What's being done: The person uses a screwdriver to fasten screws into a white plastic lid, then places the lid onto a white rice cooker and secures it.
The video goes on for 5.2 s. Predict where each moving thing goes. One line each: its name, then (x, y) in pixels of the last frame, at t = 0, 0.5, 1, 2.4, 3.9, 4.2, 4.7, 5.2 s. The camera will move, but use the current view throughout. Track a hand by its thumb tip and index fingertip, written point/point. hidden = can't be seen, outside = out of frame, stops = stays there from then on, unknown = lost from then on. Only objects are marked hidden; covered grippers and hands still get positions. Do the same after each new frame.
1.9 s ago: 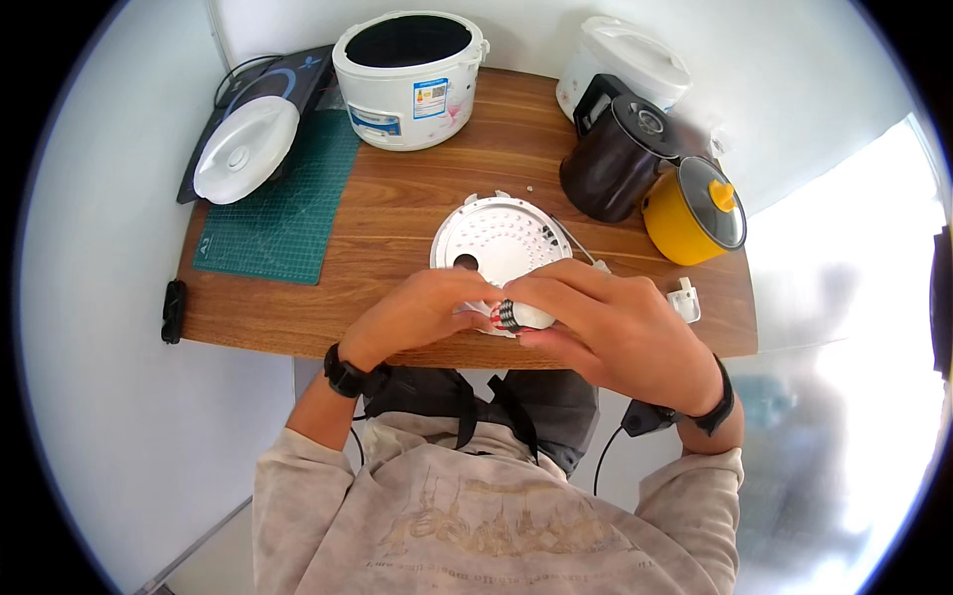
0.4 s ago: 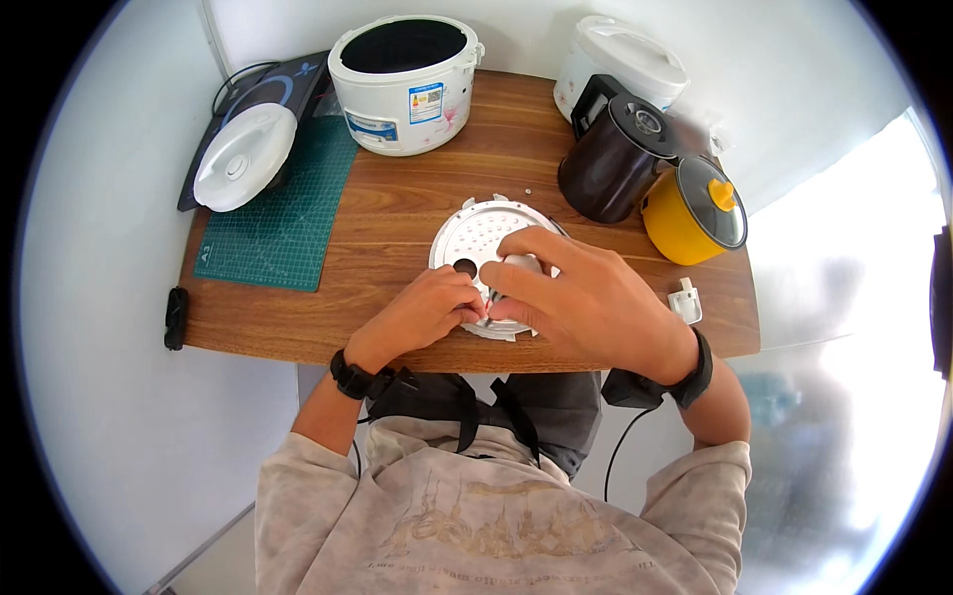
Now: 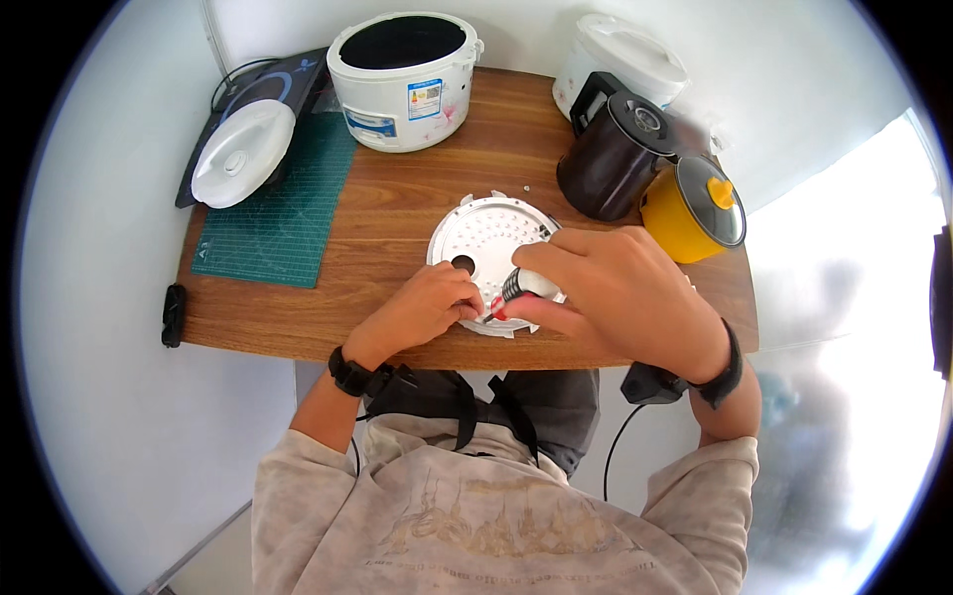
red and white screwdriver: (518, 292) (515, 302) (525, 297) (518, 289) (519, 302) (518, 305) (586, 303) (645, 281)
left hand: (474, 316)/(474, 316) (474, 314)/(476, 313) (475, 315)/(475, 315) (477, 318)/(477, 314) (478, 332)/(480, 318) (479, 333)/(479, 321) (477, 342)/(478, 329) (508, 345)/(506, 328)
right hand: (531, 302)/(538, 273) (504, 290)/(521, 258) (534, 277)/(568, 261) (523, 312)/(546, 270) (522, 323)/(520, 287) (517, 336)/(517, 292) (600, 334)/(606, 289) (667, 292)/(684, 257)

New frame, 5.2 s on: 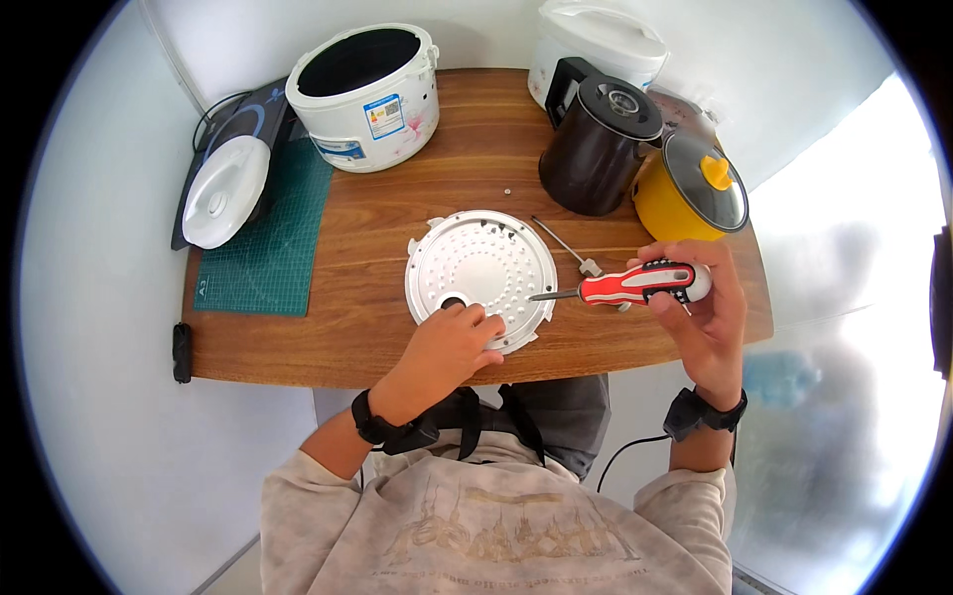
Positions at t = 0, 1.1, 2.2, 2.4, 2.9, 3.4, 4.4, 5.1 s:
red and white screwdriver: (625, 286) (636, 311) (618, 294) (615, 292) (602, 298) (594, 280) (569, 181) (564, 184)
small dark screw: hidden hidden (487, 262) (485, 260) (476, 255) (476, 252) (517, 225) (514, 228)
left hand: (499, 355)/(495, 339) (498, 236)/(498, 231) (466, 253)/(480, 249) (473, 261)/(489, 254) (465, 253)/(482, 244) (466, 248)/(483, 243) (443, 263)/(443, 243) (446, 269)/(445, 251)
right hand: (651, 297)/(668, 255) (654, 316)/(665, 279) (643, 332)/(688, 298) (641, 328)/(685, 291) (627, 347)/(664, 318) (616, 318)/(651, 267) (574, 177)/(593, 127) (569, 179)/(586, 129)

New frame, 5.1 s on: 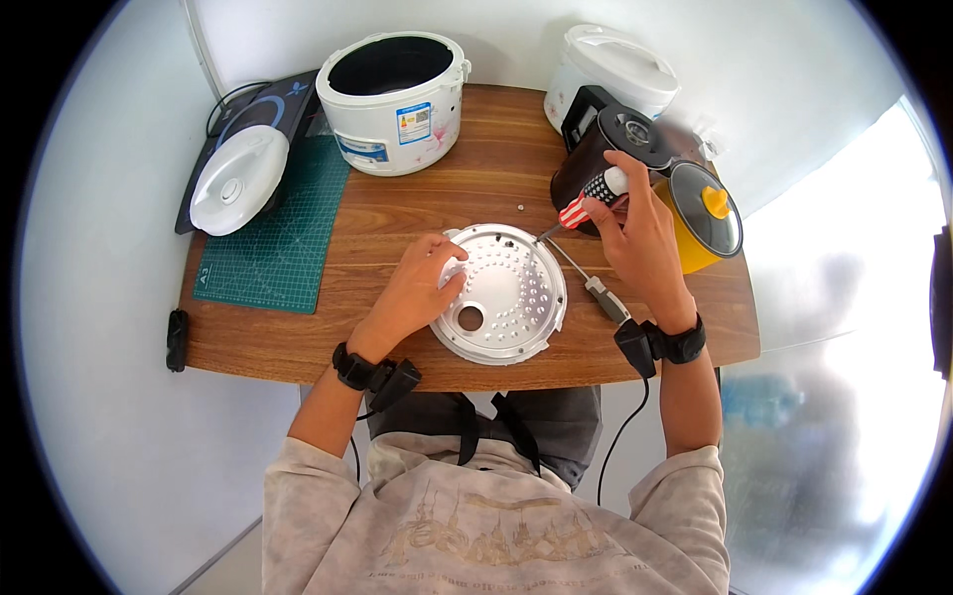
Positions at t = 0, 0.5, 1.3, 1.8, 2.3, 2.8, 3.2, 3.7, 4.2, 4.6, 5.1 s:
red and white screwdriver: (584, 205) (580, 206) (574, 199) (563, 205) (574, 208) (570, 207) (567, 207) (567, 205) (567, 200) (572, 210) (566, 209)
left hand: (459, 278)/(459, 261) (459, 283)/(461, 263) (521, 254)/(523, 235) (535, 232)/(534, 214) (526, 272)/(536, 236) (526, 277)/(531, 241) stops
right hand: (589, 201)/(608, 157) (584, 202)/(602, 159) (574, 182)/(597, 162) (555, 183)/(567, 155) (574, 169)/(605, 177) (580, 203)/(583, 183) (563, 176)/(582, 165) (567, 176)/(603, 183) (568, 196)/(589, 183) (573, 179)/(600, 175) (579, 182)/(595, 176)

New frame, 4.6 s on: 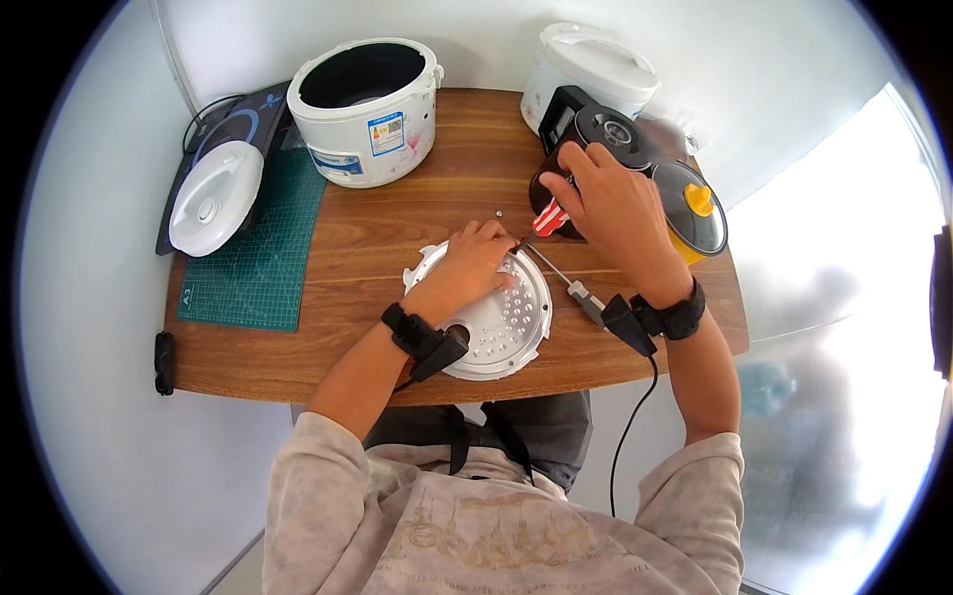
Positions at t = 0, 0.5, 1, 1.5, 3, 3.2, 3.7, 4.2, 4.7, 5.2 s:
red and white screwdriver: (552, 216) (546, 215) (541, 206) (551, 215) (539, 220) (536, 220) (538, 229) (559, 222) (579, 234) (597, 231)
left hand: (507, 285)/(512, 247) (507, 285)/(509, 249) (506, 285)/(507, 251) (508, 287)/(511, 248) (508, 289)/(507, 249) (508, 290)/(508, 250) (490, 263)/(498, 243) (484, 265)/(487, 261) (482, 273)/(483, 262) (469, 254)/(478, 248)
right hand: (552, 184)/(580, 178) (559, 188)/(574, 180) (545, 202)/(543, 170) (549, 185)/(573, 177) (527, 224)/(550, 198) (526, 218)/(552, 195) (523, 235)/(545, 207) (550, 215)/(571, 195) (578, 225)/(594, 205) (621, 211)/(624, 194)

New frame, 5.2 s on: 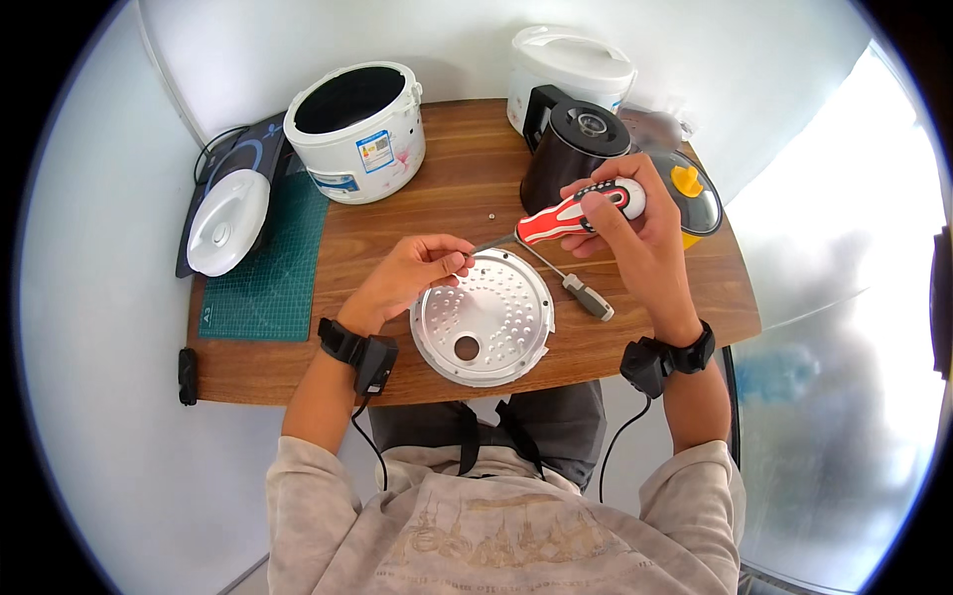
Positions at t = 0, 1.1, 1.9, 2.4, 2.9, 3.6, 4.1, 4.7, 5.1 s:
red and white screwdriver: (566, 217) (534, 213) (489, 207) (471, 210) (469, 212) (435, 215) (428, 223) (450, 224) (443, 223)
small dark screw: (469, 253) (447, 244) (437, 247) (426, 255) (424, 258) (410, 256) (411, 257) (424, 259) (423, 260)
left hand: (462, 256)/(471, 251) (435, 240)/(452, 234) (435, 238)/(442, 239) (442, 273)/(444, 267) (443, 274)/(447, 266) (444, 274)/(451, 262) stops
right hand: (586, 195)/(590, 179) (557, 198)/(567, 182) (491, 201)/(509, 171) (472, 198)/(489, 175) (469, 197)/(488, 177) (437, 209)/(445, 175) (425, 221)/(441, 193) (444, 214)/(463, 182) (448, 210)/(455, 186)

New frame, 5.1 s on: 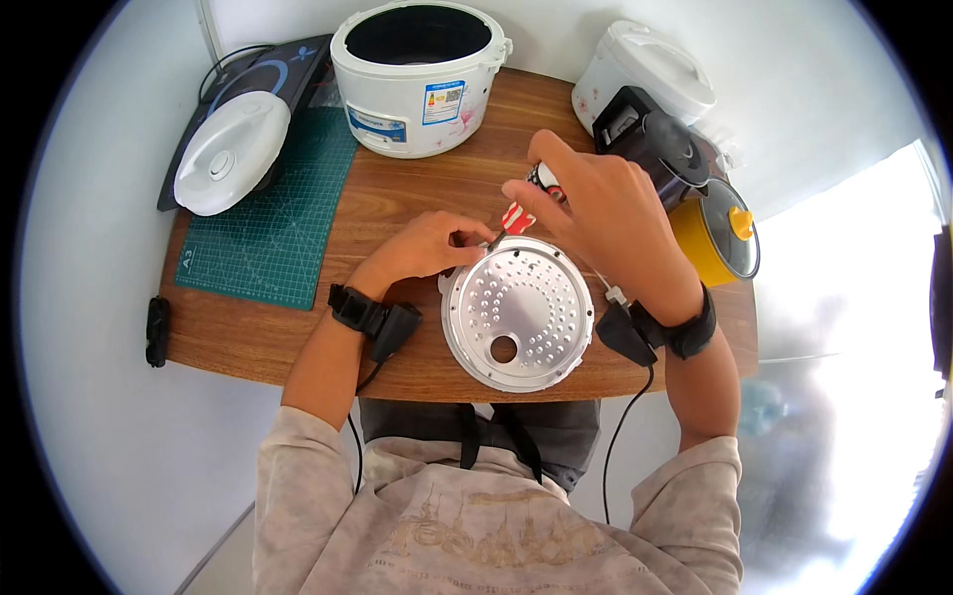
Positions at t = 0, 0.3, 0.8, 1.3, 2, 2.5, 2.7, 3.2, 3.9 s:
right hand: (534, 197)/(547, 172) (516, 201)/(530, 165) (523, 198)/(527, 167) (518, 201)/(531, 163) (537, 185)/(573, 166) (542, 207)/(532, 165) (548, 189)/(560, 164) (534, 200)/(549, 169) (513, 186)/(560, 173)

